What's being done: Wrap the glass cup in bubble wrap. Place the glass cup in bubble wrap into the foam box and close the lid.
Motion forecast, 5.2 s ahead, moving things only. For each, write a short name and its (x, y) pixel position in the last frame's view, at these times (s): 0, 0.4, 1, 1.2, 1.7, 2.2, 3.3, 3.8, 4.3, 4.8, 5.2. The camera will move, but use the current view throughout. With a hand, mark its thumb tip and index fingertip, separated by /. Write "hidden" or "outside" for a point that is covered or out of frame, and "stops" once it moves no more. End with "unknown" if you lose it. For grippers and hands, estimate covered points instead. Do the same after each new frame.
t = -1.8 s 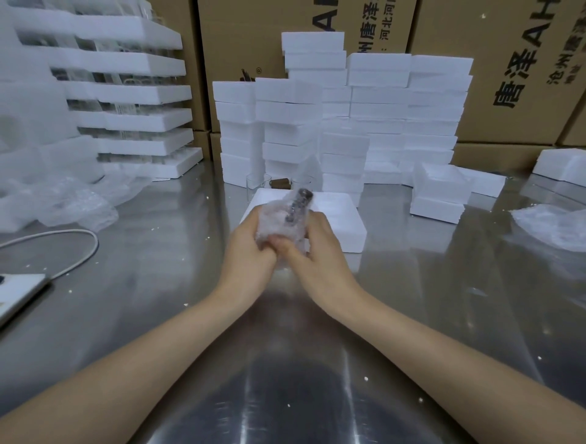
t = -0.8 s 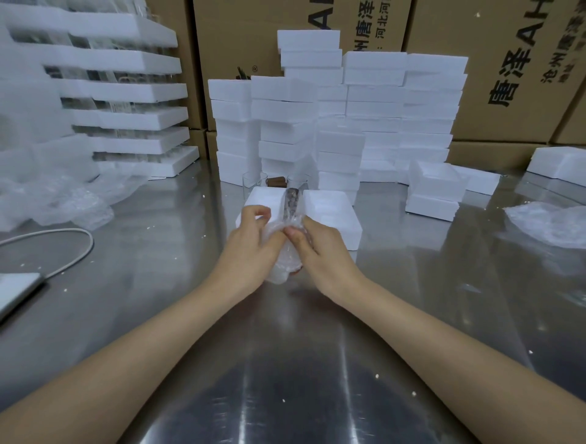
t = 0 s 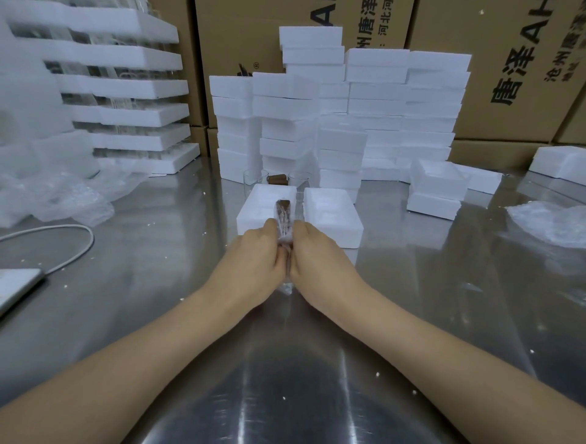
bubble-wrapped glass cup: (285, 233) (290, 233) (289, 235) (299, 223) (272, 214) (280, 208) (262, 210) (263, 212) (251, 226) stops
white foam box base: (263, 209) (263, 209) (263, 209) (263, 209) (263, 209) (263, 209) (270, 217) (263, 226) (249, 244) stops
left hand: (278, 241)/(273, 244) (280, 235)/(277, 234) (273, 242)/(283, 235) (298, 230)/(293, 206) (275, 223)/(280, 207) (276, 211)/(279, 197) (258, 216)/(264, 205) (246, 227)/(244, 239) (217, 214)/(217, 230) (219, 209)/(203, 233) (209, 201)/(209, 229)
right hand: (288, 240)/(286, 241) (293, 241)/(290, 242) (292, 241)/(294, 236) (298, 225)/(290, 217) (277, 225)/(273, 211) (303, 206)/(290, 211) (265, 268)/(255, 271) (293, 244)/(271, 225) (284, 248)/(273, 236) stops

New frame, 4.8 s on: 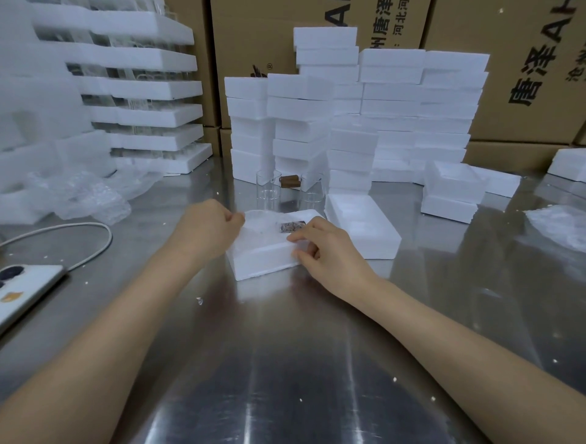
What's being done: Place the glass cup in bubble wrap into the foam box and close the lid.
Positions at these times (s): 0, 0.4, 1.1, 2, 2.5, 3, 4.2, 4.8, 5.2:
bubble-wrapped glass cup: (267, 227) (268, 227) (265, 214) hidden hidden hidden hidden hidden hidden
white foam box base: (273, 247) (274, 247) (280, 229) (311, 258) (312, 258) (310, 260) (207, 215) (225, 192) (229, 194)
white foam box lid: (363, 225) (363, 225) (373, 198) (314, 211) (311, 219) (312, 222) (203, 190) (216, 175) (229, 171)
left hand: (234, 210)/(219, 233) (225, 202)/(225, 230) (262, 261)/(262, 208) (288, 256)/(258, 176) (284, 226)/(268, 180) (284, 246)/(277, 196) (201, 216)/(160, 182) (227, 195)/(184, 173) (244, 186)/(204, 163)
right hand: (298, 248)/(288, 238) (298, 245)/(288, 234) (346, 206)/(342, 182) (360, 194)/(350, 187) (364, 189)/(341, 186) (337, 235)/(354, 205) (332, 243)/(328, 222) (322, 239)/(318, 238) (323, 239)/(316, 240)

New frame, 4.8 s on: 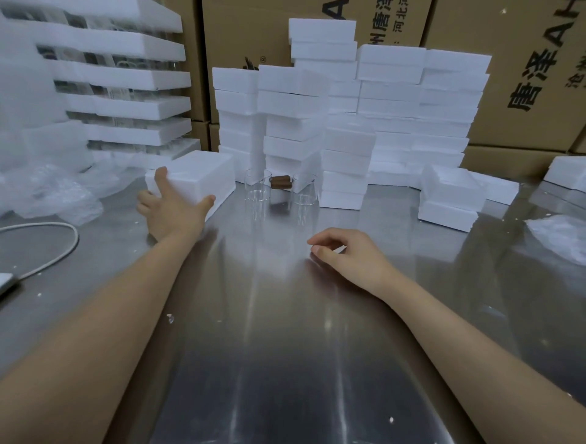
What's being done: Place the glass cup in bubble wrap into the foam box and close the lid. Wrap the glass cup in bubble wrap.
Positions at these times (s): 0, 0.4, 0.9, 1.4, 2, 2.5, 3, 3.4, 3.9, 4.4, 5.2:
white foam box lid: (194, 174) (209, 170) stops
bubble wrap sheet: (55, 195) (55, 195) (55, 195) (71, 188) (191, 97) (295, 220) (290, 231) (297, 236) (268, 240) (259, 229) (209, 227)
left hand: (210, 195)/(163, 170) (230, 186)/(186, 160) (113, 222)/(105, 212) (111, 213)/(89, 198) (206, 206)/(183, 154) (267, 238)/(276, 232) (261, 220)/(267, 228) (260, 207)/(273, 210) (197, 195)/(221, 204) (218, 232)/(192, 197) (271, 249)/(254, 243)
right hand: (313, 247)/(308, 246) (314, 248)/(307, 248) (319, 247)/(311, 249) (320, 253)/(310, 254) (318, 241)/(307, 232) (328, 227)/(352, 192) (322, 223)/(316, 212) (316, 223)/(322, 235) (317, 222)/(320, 228) (336, 212)/(339, 219) (317, 205)/(312, 174)

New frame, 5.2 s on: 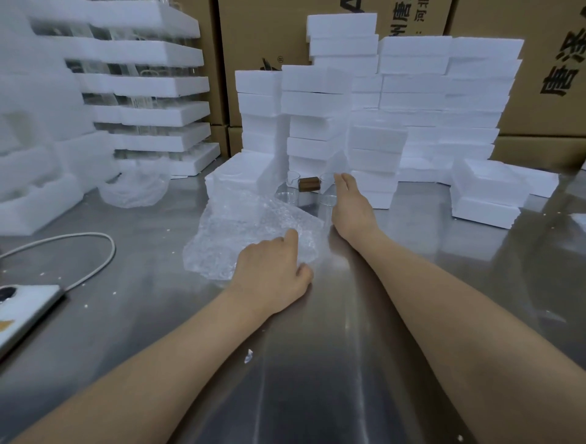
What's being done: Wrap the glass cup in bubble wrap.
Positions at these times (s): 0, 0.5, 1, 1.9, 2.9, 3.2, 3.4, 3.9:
glass cup with wooden handle: (331, 192) (340, 203) (399, 204) (355, 207) (346, 201) (343, 204) (352, 207) (377, 201)
left hand: (307, 254)/(289, 248) (278, 247)/(286, 231) (301, 224)/(300, 232) (346, 237)/(349, 241) (360, 237)/(340, 227) (363, 242)/(339, 231) (362, 244)/(339, 235) (362, 251)/(350, 255)
right hand: (346, 206)/(339, 174) (342, 205)/(340, 206) (371, 219)/(384, 222) (362, 234)/(365, 197) (361, 220)/(335, 229) (350, 227)/(330, 232) (341, 234)/(335, 238) (355, 228)/(345, 244)

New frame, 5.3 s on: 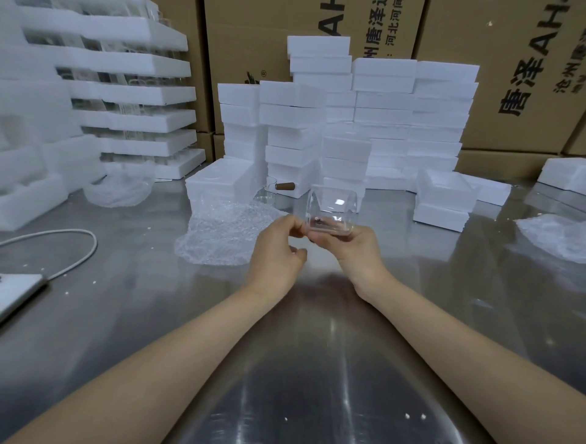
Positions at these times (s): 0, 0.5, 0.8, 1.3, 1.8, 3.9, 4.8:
bubble wrap sheet: (227, 233) (234, 232) (253, 219) (240, 222) (267, 219) (324, 226) (336, 225)
glass cup with wooden handle: (331, 211) (318, 236) (333, 201) (305, 214) (287, 244) (292, 233) (320, 250)
left hand: (301, 250)/(309, 236) (277, 250)/(279, 242) (288, 228)/(289, 237) (267, 209)/(272, 213) (297, 215)/(301, 220) (299, 228)/(279, 216) (335, 266)/(338, 230)
right hand: (306, 235)/(308, 222) (303, 239)/(307, 222) (310, 222)/(308, 223) (323, 225)/(320, 246) (295, 257)/(306, 275) (341, 211)/(339, 205) (321, 251)/(309, 235)

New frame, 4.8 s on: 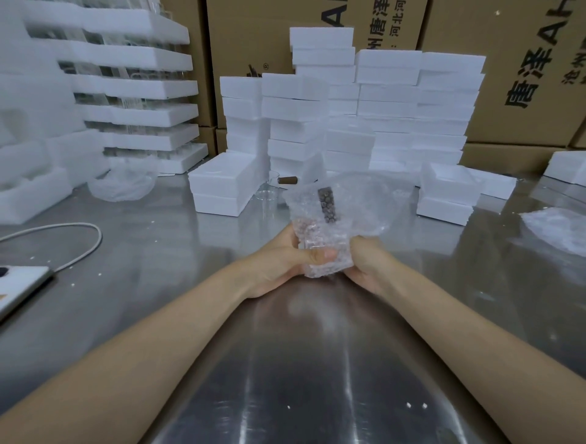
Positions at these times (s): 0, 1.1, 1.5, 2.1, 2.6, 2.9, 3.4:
bubble wrap sheet: (339, 218) (332, 226) (312, 209) (331, 227) (317, 223) (327, 232) (330, 229)
glass cup with wooden handle: (322, 243) (326, 242) (310, 226) (329, 243) (319, 238) (327, 247) (327, 244)
left hand: (337, 258)/(340, 223) (337, 252)/(333, 220) (316, 224)/(310, 211) (338, 253)/(339, 222) (332, 237)/(332, 216) (340, 255)/(329, 221) (339, 241)/(340, 226)
right hand: (323, 244)/(312, 228) (320, 232)/(313, 224) (329, 224)/(321, 229) (321, 228)/(316, 219) (317, 222)/(304, 215) (320, 235)/(319, 229) (341, 198)/(324, 191)

